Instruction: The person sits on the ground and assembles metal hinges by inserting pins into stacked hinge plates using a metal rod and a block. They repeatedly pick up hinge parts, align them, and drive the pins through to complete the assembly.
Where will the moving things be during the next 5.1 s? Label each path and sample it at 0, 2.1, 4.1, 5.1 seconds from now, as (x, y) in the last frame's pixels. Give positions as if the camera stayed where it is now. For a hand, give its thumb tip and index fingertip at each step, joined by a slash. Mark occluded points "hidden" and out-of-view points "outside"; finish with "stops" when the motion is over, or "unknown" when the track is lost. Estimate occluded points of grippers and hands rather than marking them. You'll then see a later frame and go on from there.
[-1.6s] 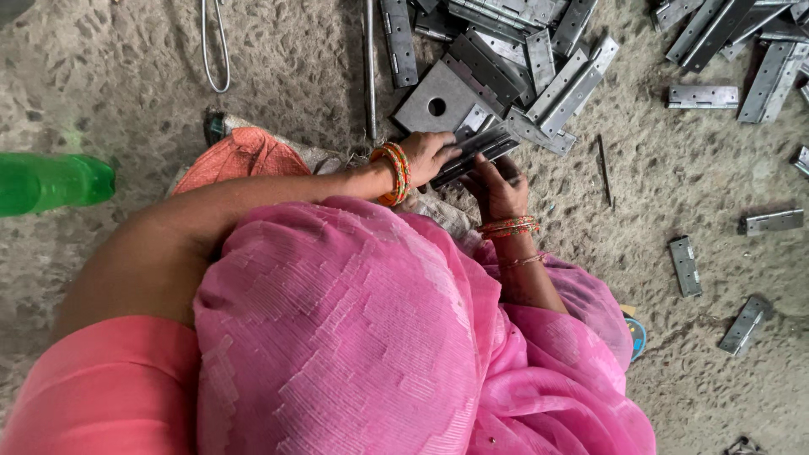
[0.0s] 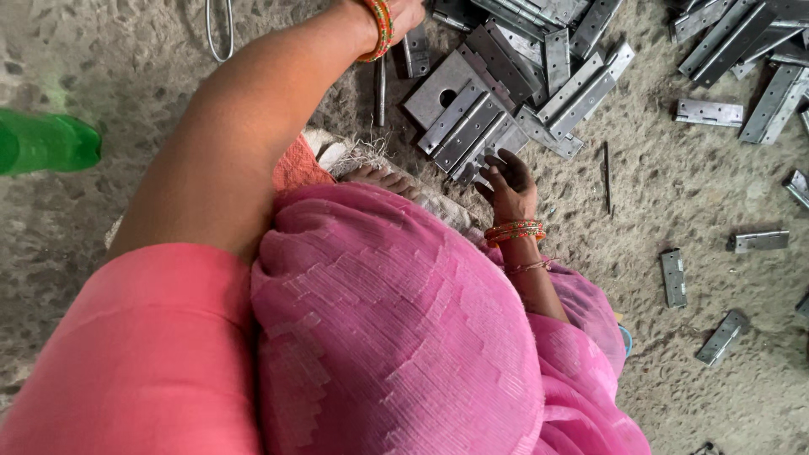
left hand: (412, 20)/(413, 18) (506, 34)/(492, 44) (470, 28)/(469, 28) (433, 74)/(440, 40)

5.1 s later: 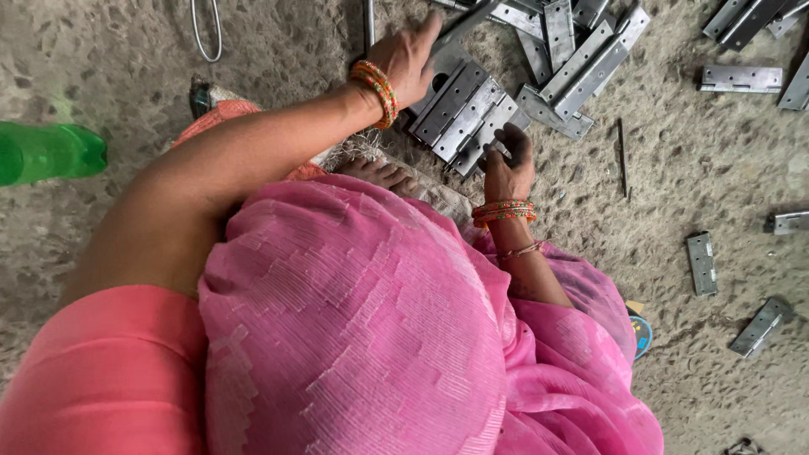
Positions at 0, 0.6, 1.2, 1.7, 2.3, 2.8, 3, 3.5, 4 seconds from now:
stack of metal hinges: (465, 116) (465, 116) (465, 116) (465, 116) (474, 131) (488, 131) (506, 143) (510, 147) (482, 144)
steel hinge: (463, 25) (507, 128) (471, 135) (465, 81) (465, 96) hidden hidden hidden hidden
left hand: (427, 58)/(431, 22) (483, 151)/(465, 131) (460, 125)/(457, 124) (456, 93)/(440, 94) (445, 122)/(432, 102) (458, 147)/(453, 108) (467, 155)/(472, 123) (476, 158)/(474, 112) (460, 159)/(449, 104)
right hand: (490, 146)/(506, 126) (501, 127)/(502, 128) (487, 143)/(490, 125) (501, 143)/(512, 128) (515, 140)/(533, 133) (507, 137)/(508, 142) (504, 143)/(519, 171) (495, 147)/(516, 153) (473, 150)/(484, 153)

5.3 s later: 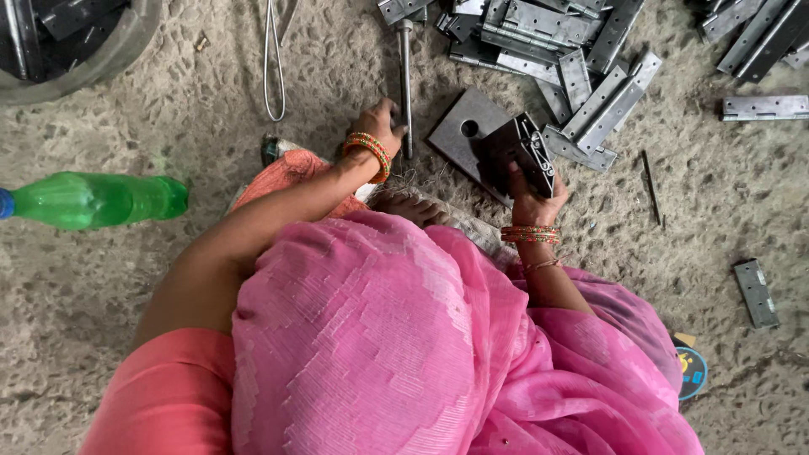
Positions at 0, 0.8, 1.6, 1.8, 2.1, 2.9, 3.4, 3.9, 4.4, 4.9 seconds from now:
metal-handled hammer: (406, 73) (394, 61) (512, 151) (514, 92) (506, 143) (524, 71) (530, 86) (522, 113) (507, 145) (520, 174)
stack of metal hinges: (521, 154) (509, 153) (505, 158) (505, 155) stops
left hand: (410, 125)/(397, 108) (382, 91)/(374, 107) (452, 171)/(454, 156) (443, 144)/(448, 114) (452, 163)/(459, 141) (450, 128)/(461, 92) (446, 135)/(455, 107) (447, 145)/(457, 119) (452, 164)/(457, 143) (463, 183)/(472, 163)
right hand: (512, 166)/(523, 158) (495, 167)/(517, 146) stops

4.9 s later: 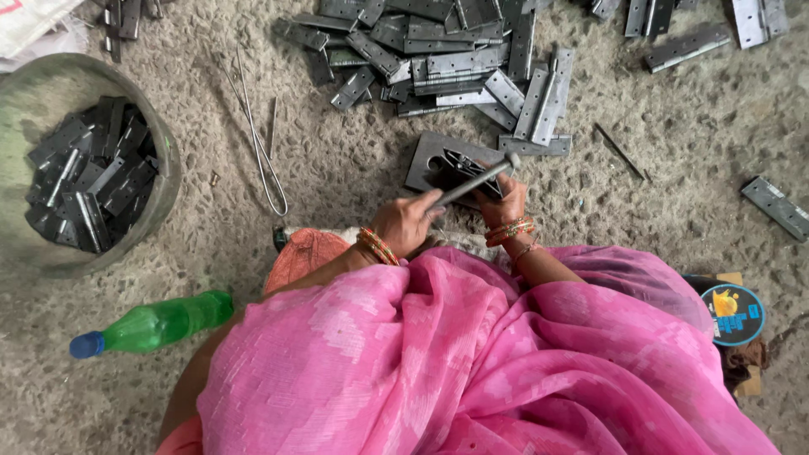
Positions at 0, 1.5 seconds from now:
metal-handled hammer: (475, 182) (457, 169)
left hand: (441, 208)/(443, 190) (427, 201)/(426, 183)

